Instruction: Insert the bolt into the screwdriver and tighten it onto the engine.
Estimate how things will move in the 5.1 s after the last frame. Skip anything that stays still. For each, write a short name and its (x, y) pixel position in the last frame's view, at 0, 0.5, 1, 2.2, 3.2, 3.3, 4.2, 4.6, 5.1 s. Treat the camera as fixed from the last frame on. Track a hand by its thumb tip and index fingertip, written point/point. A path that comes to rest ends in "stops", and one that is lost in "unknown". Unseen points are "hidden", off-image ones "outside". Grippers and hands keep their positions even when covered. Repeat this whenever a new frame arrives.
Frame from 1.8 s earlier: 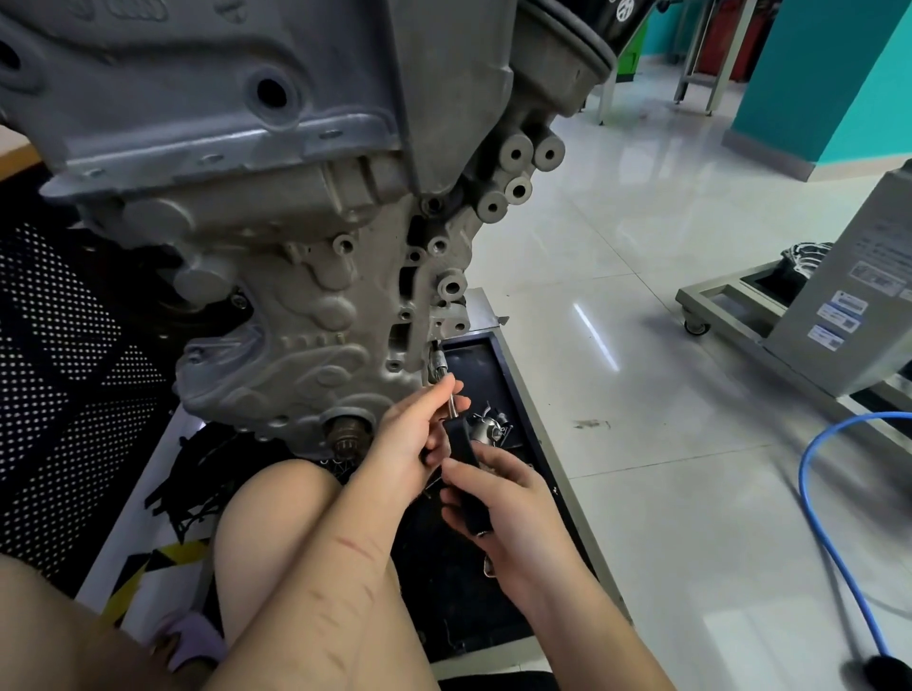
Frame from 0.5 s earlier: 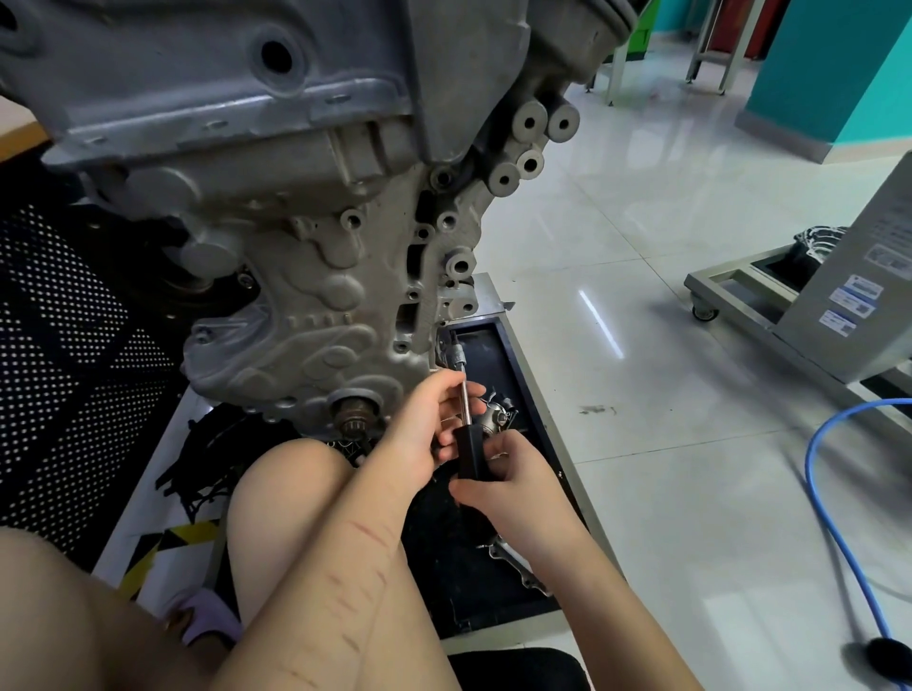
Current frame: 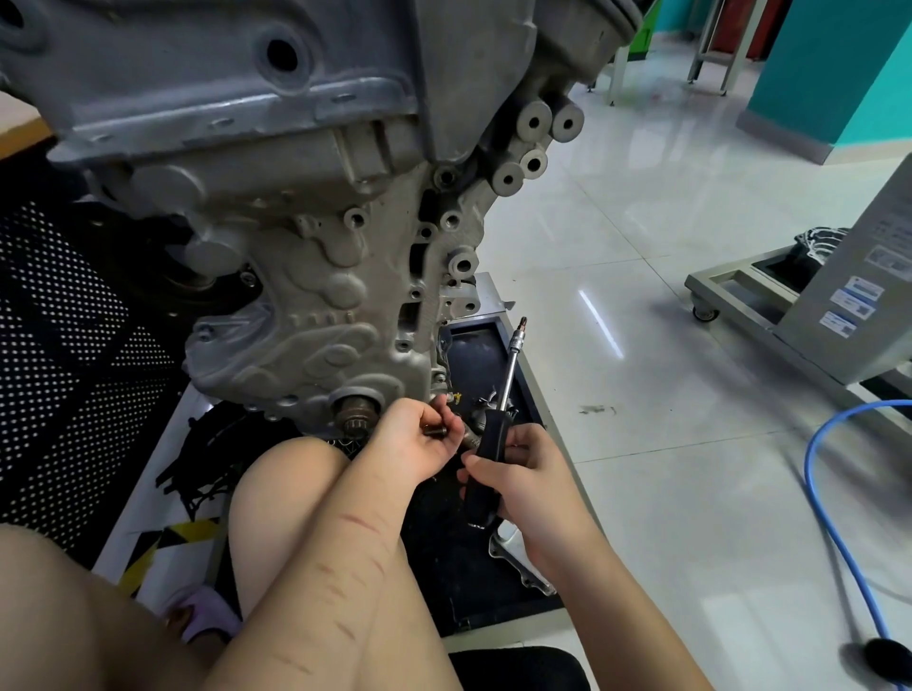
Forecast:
black-handled socket screwdriver: (494, 426) (498, 431) (515, 455) (517, 442) (516, 442) (513, 446) (483, 405) (477, 399) (477, 391)
left hand: (435, 429)/(452, 402) (445, 418)/(452, 394) (431, 371)/(449, 372) (434, 365)/(446, 367) (438, 360)/(451, 362) (439, 355)/(450, 359) (466, 292)/(473, 301) (468, 291)/(479, 304) (462, 281)/(473, 291)
right hand: (463, 464)/(483, 442) (471, 468)/(489, 446) (540, 501)/(533, 469) (541, 482)/(540, 458) (534, 475)/(532, 453) (523, 479)/(527, 454) (464, 440)/(495, 437) (453, 430)/(479, 435) (455, 418)/(474, 417)

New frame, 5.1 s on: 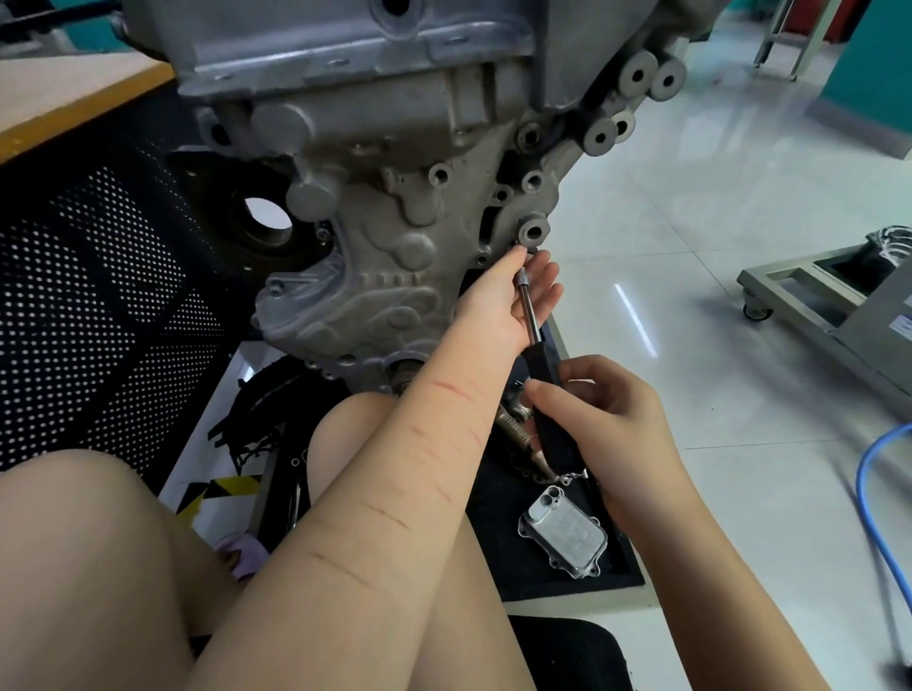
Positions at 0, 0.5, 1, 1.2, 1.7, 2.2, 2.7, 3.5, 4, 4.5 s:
black-handled socket screwdriver: (540, 359) (551, 345) (549, 345) (550, 347) (549, 344) (523, 337) (529, 338) (535, 336) (535, 347) (526, 368)
left hand: (529, 250)/(542, 260) (531, 262)/(557, 274) (540, 274)/(553, 283) (529, 280)/(560, 289) (536, 278)/(555, 291) (525, 278)/(542, 290) (534, 276)/(543, 290) (524, 270)/(549, 283) (522, 266)/(546, 276) (522, 288)/(545, 300)
right hand: (521, 382)/(539, 382) (546, 355)/(536, 366) (537, 370)/(538, 372) (562, 357)/(529, 361) (554, 362)/(546, 362) (541, 356)/(521, 369) (538, 379)/(523, 372) (550, 361)/(506, 357) (528, 388)/(516, 371) (508, 426)/(504, 398)

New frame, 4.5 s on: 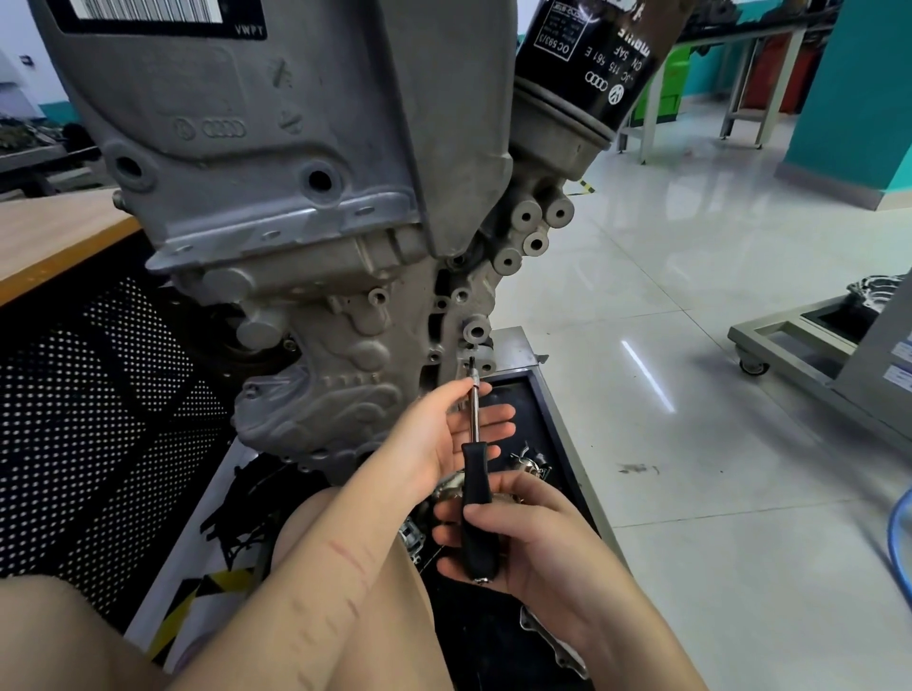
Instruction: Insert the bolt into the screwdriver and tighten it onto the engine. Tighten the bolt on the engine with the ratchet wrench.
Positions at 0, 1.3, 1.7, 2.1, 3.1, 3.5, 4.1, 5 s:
black-handled socket screwdriver: (475, 460) (461, 482) (466, 476) (390, 411) outside outside outside (155, 241)
left hand: (474, 380)/(495, 391) (454, 390)/(477, 406) (449, 370)/(476, 372) (354, 286)/(394, 290) outside outside outside (159, 166)/(207, 217)
right hand: (451, 524)/(449, 494) (444, 506)/(428, 532) (428, 486)/(408, 515) (360, 409)/(359, 467) outside outside outside (104, 200)/(88, 283)

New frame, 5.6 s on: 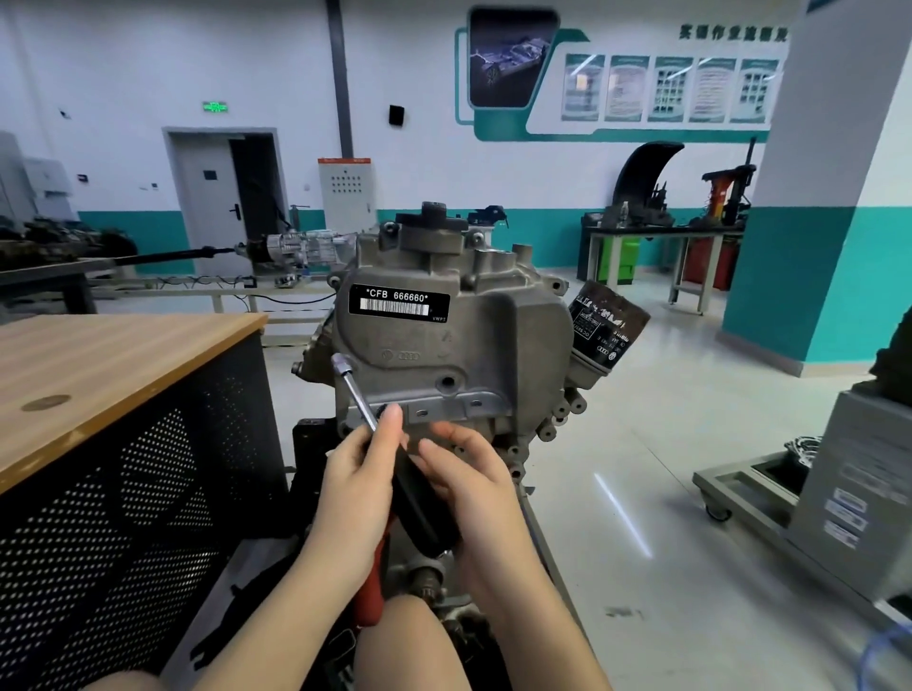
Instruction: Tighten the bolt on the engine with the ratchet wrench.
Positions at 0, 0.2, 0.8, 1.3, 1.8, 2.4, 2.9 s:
black-handled socket screwdriver: (390, 453) (379, 448) (397, 474) (326, 433) (319, 443) (305, 447) (355, 380)
red-handled ratchet wrench: (379, 530) (370, 524) (381, 550) (437, 533) (407, 551) (393, 553) (416, 508)
left hand: (399, 413)/(426, 441) (386, 408)/(422, 444) (404, 433)/(438, 474) (292, 387)/(339, 395) (295, 407)/(332, 428) (313, 412)/(328, 429) (292, 368)/(320, 390)
right hand: (409, 441)/(415, 429) (430, 434)/(417, 450) (436, 438)/(415, 469) (465, 425)/(416, 424) (438, 433)/(395, 413) (430, 435)/(381, 425) (440, 394)/(434, 433)

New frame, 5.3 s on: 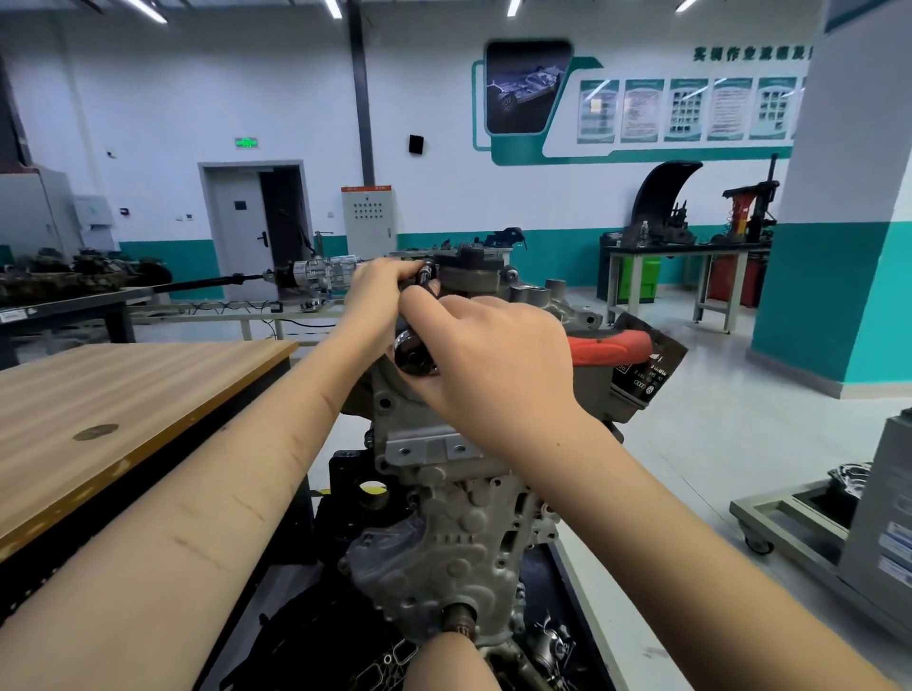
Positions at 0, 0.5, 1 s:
black-handled socket screwdriver: (419, 302) (417, 281) hidden
red-handled ratchet wrench: (534, 350) (541, 340) (547, 236)
right hand: (416, 359)/(434, 312) (397, 290)/(424, 265) (443, 304)/(449, 282)

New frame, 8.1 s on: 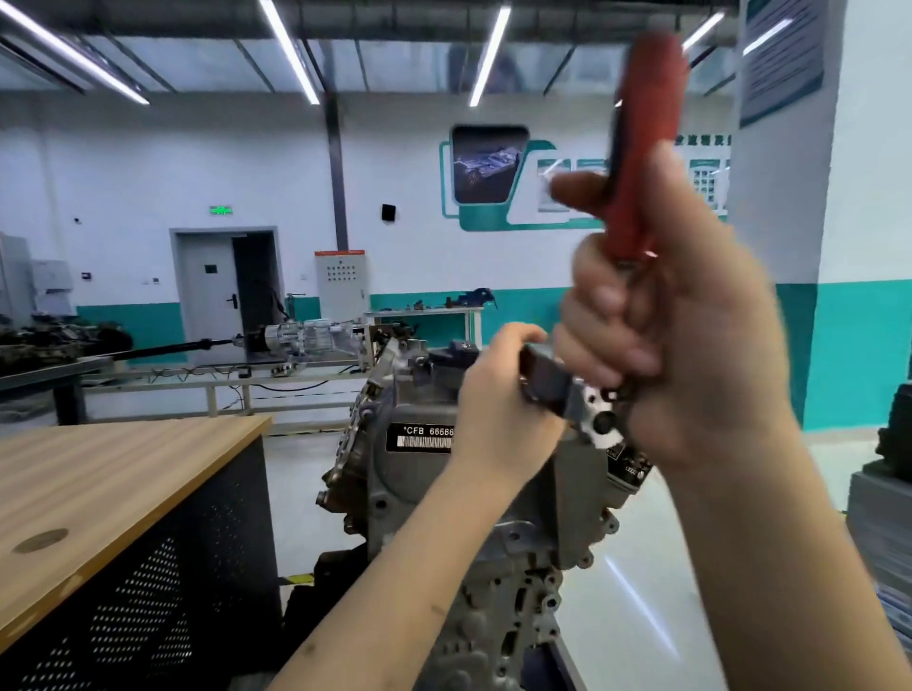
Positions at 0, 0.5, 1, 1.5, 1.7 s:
black-handled socket screwdriver: (539, 370) (569, 401) (571, 404) (567, 405) (561, 405)
red-handled ratchet wrench: (627, 264) (689, 342) (681, 344) (672, 348) (665, 349)
left hand: (571, 373)/(554, 360) (580, 398)/(564, 373) (597, 388)/(568, 376) (592, 387)/(564, 382) (584, 389)/(560, 387)
right hand: (647, 146)/(552, 196) (729, 277)/(658, 280) (733, 279)/(648, 282) (710, 282)/(635, 285) (703, 284)/(626, 287)

